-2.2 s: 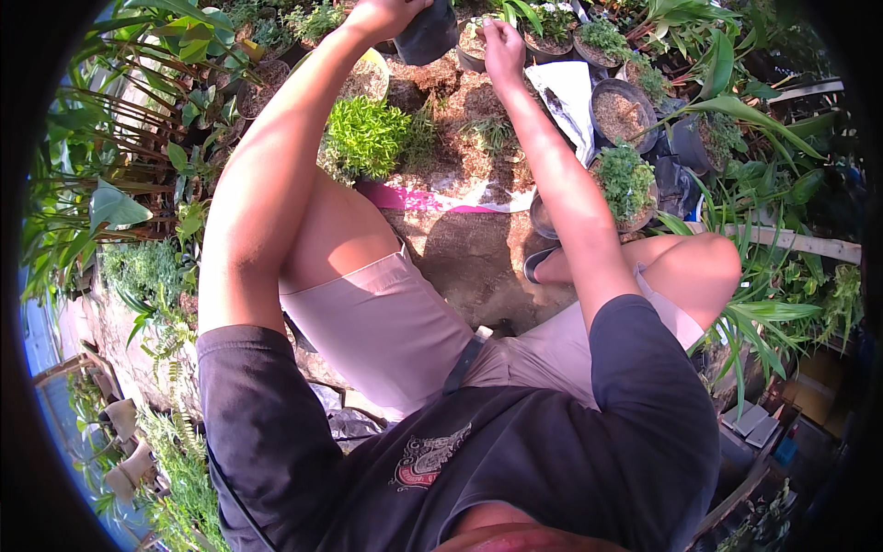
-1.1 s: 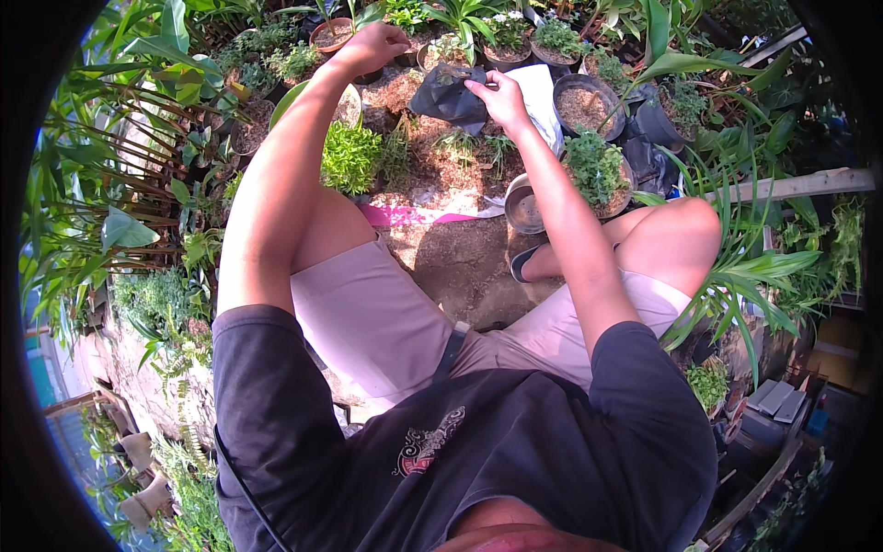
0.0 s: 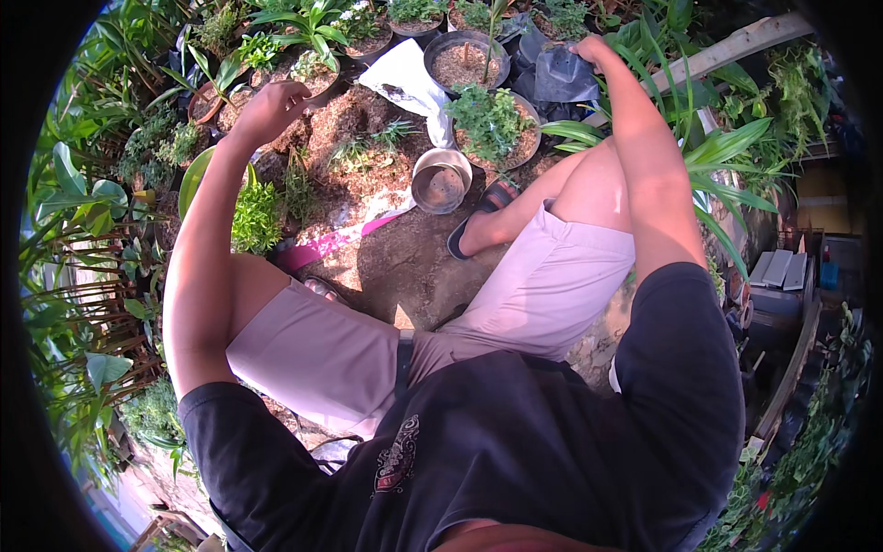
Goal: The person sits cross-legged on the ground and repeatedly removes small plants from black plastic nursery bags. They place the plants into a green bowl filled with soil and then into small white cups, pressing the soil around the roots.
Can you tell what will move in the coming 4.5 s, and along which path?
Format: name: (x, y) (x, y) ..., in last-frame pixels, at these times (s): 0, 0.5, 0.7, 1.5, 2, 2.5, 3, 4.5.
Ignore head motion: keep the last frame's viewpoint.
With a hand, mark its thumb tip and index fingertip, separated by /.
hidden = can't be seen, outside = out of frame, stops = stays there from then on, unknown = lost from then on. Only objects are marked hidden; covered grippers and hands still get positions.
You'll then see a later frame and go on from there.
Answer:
empty black plastic nursery bag: (564, 75) (527, 67) (517, 73) (539, 92) hidden hidden hidden hidden
large black plastic nursery bag: hidden hidden hidden hidden hidden (262, 292) (277, 284) (202, 63)
gray-green plant with large root ball: hidden hidden hidden (234, 264) (234, 264) (234, 264) (235, 268) (229, 13)
left hand: (304, 104)/(305, 94) (293, 111)/(292, 102) (292, 113)/(289, 105) (253, 133)/(254, 120) (171, 150)/(169, 134) (282, 318)/(277, 308) (301, 281)/(252, 298) (210, 75)/(141, 51)
right hand: (566, 48)/(576, 49) (535, 64)/(533, 61) (524, 84)/(518, 74) (518, 79)/(517, 76) (321, 63)/(312, 49) (159, 219)/(140, 205) (188, 214)/(166, 184) (192, 46)/(208, 12)

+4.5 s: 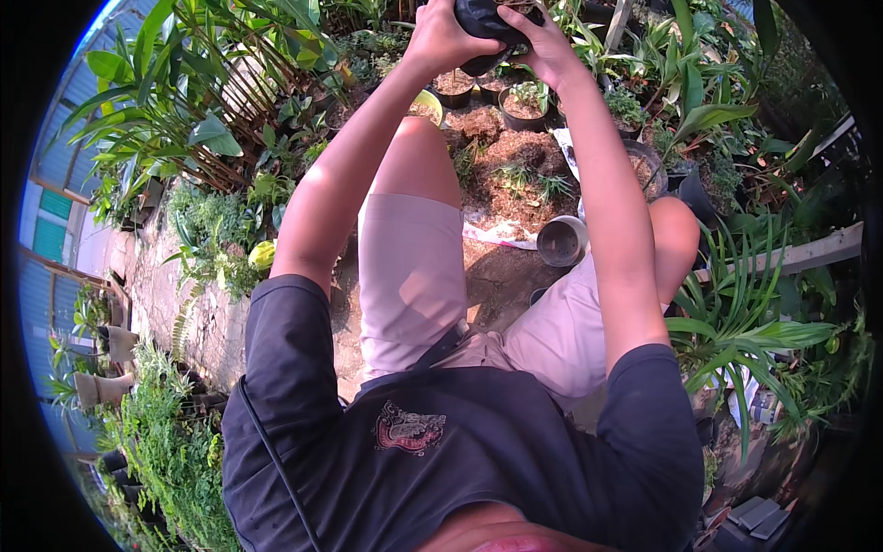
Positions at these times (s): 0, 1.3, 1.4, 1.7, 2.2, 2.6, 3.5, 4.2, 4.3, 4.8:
large black plastic nursery bag: (486, 28) (499, 75) (502, 76) (512, 71) (519, 74) (522, 74) stops
gray-green plant with large root ball: (521, 14) hidden hidden hidden hidden hidden (520, 134) (532, 145) stops
left hand: (492, 39)/outside (508, 66)/(491, 35) (509, 68)/(492, 36) (526, 72)/(504, 35) (516, 70)/(504, 35) (520, 67)/(513, 34) (526, 49)/(526, 51) (538, 51)/(526, 50) (529, 44)/(506, 40) (515, 39)/(514, 42)
right hand: (500, 14)/(510, 1) (513, 78)/(532, 56) (507, 80)/(530, 45) (494, 86)/(532, 44) (504, 76)/(539, 42) (511, 75)/(544, 49) (537, 75)/(536, 67) (519, 81)/(529, 72) (516, 86)/(531, 78) (526, 85)/(535, 75)

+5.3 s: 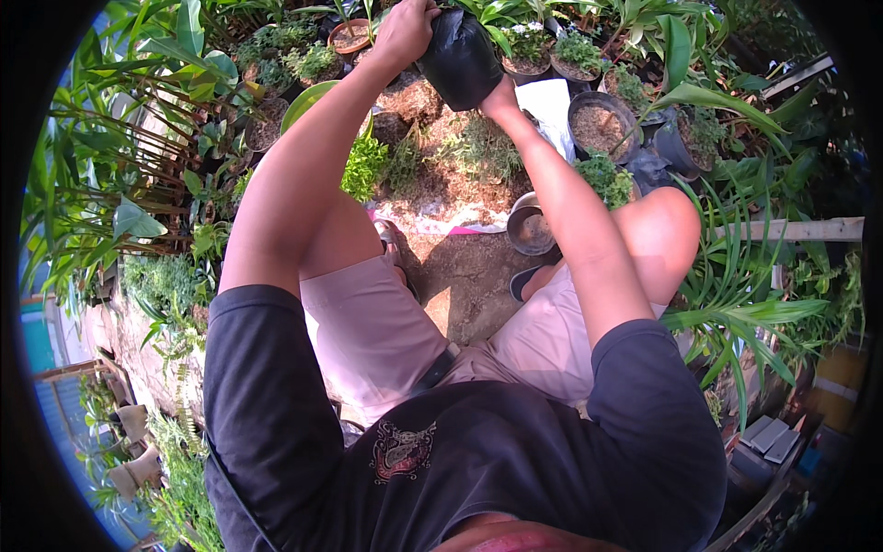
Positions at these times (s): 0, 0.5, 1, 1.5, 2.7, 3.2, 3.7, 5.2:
large black plastic nursery bag: (459, 59) (458, 48) (453, 45) (448, 46) (384, 37) (384, 53) (384, 52) (508, 59)
gray-green plant with large root ball: (481, 138) (488, 134) (486, 132) (485, 134) (477, 112) (512, 88) (505, 118) (516, 125)
left hand: (436, 8)/(429, 4) outside outside outside outside outside outside (471, 4)/outside
right hand: (462, 74)/(476, 60) (456, 76)/(464, 64) (454, 77)/(461, 67) (459, 80)/(465, 70) (481, 112)/(487, 107) (521, 96)/(531, 89) (520, 116)/(526, 108) (531, 24)/(529, 11)

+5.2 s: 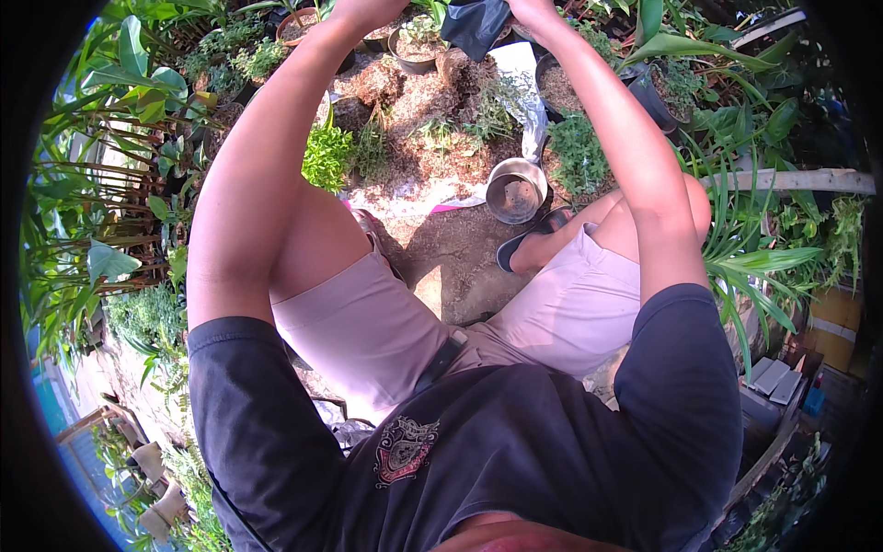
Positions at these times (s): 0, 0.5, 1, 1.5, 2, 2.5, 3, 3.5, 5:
large black plastic nursery bag: (475, 25) (654, 138) (638, 156) (638, 156) (638, 156) (638, 156) (638, 156) hidden hidden
small black plastic nursery bag: hidden hidden hidden hidden hidden (301, 203) (262, 196) (330, 61) (396, 76)
small green plant with root ball: hidden hidden hidden hidden hidden hidden (226, 207) (286, 54) (438, 123)
left hand: outside (437, 7)/outside (356, 48)/(350, 38) (376, 225)/(372, 223) (327, 207)/(288, 203) (324, 199)/(290, 197) (271, 175)/(240, 198) (334, 70)/(269, 43) (411, 105)/(359, 56)
right hand: outside (645, 111)/(646, 101) (608, 118)/(610, 114) (506, 87)/(499, 78) (577, 129)/(562, 101) (577, 128)/(566, 97) (567, 116)/(554, 83) (459, 75)/(449, 35) (404, 53)/(388, 63)

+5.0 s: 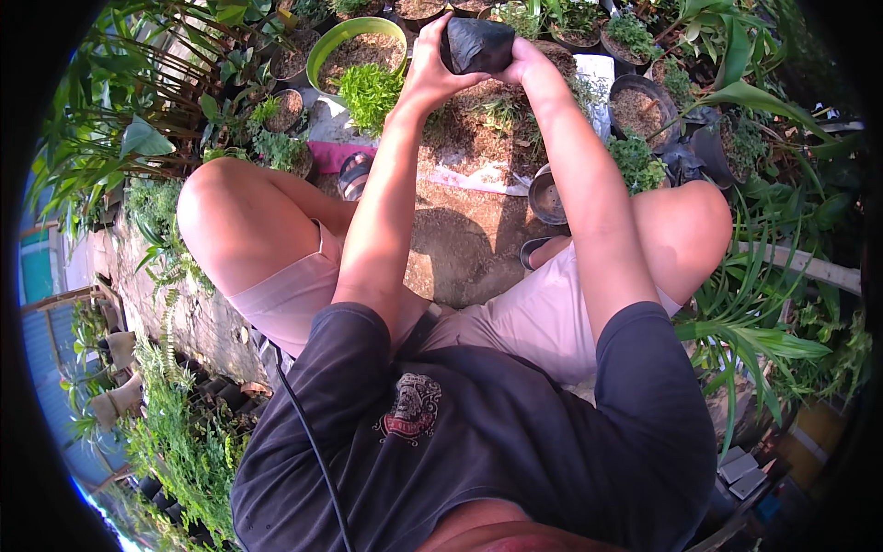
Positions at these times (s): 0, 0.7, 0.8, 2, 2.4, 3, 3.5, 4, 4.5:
small black plastic nursery bag: (477, 46) (474, 44) (474, 45) (411, 28) (422, 34) (424, 36) (430, 36) (455, 33) (602, 58)
small green plant with root ball: (505, 102) (507, 100) (506, 99) (483, 75) (467, 121) (474, 126) (481, 119) (476, 130) (476, 130)
left hand: (485, 75)/(448, 15) (471, 53)/(450, 41) (467, 48)/(452, 46) (374, 14)/(366, 29) (381, 17)/(375, 30) (386, 22)/(380, 35) (395, 22)/(390, 36) (411, 9)/(406, 22) (567, 65)/(562, 60)
right hand: (491, 28)/(473, 33) (495, 38)/(475, 37) (494, 41)/(474, 40) (493, 43)/(509, 53) (463, 109)/(477, 108) (450, 155)/(481, 128) (456, 146)/(491, 134) (498, 58)/(481, 61) (633, 75)/(635, 82)

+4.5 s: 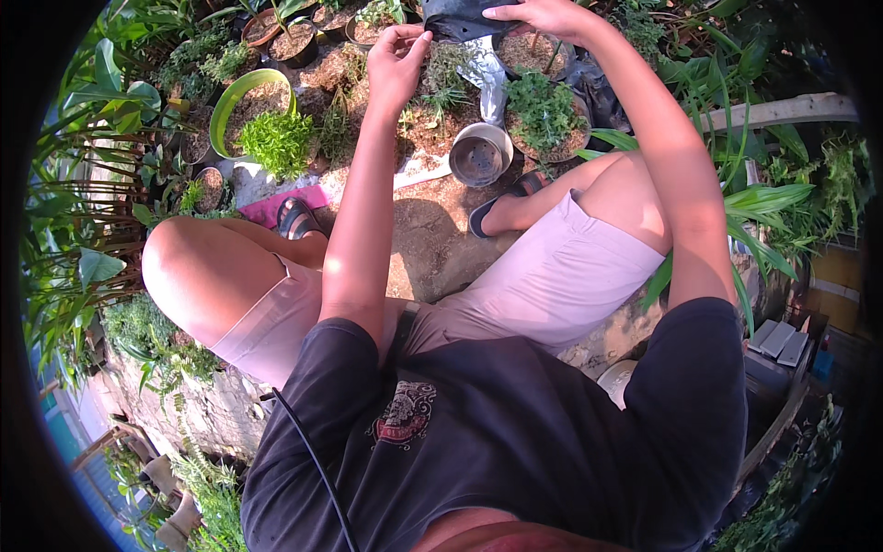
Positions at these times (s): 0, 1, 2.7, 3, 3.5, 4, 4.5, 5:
small black plastic nursery bag: (466, 15) (598, 88) stops
bright green bushy plant in black bag: (279, 144) (279, 144) (294, 156) (284, 175) (288, 153) (282, 146) (244, 150) (251, 78)
left hand: (428, 36)/(423, 34) (334, 168)/(334, 176) (336, 164)/(312, 161) (318, 179)/(311, 180) (321, 186)/(301, 188) (330, 162)/(309, 160) (289, 157)/(258, 177) (302, 91)/(249, 107)
right hand: (491, 15)/(498, 21) (600, 86)/(606, 84) (517, 56)/(521, 37) (518, 55)/(520, 36) (519, 54)/(520, 36) (521, 51)/(523, 32) (497, 35)/(494, 13) (379, 50)/(379, 23)

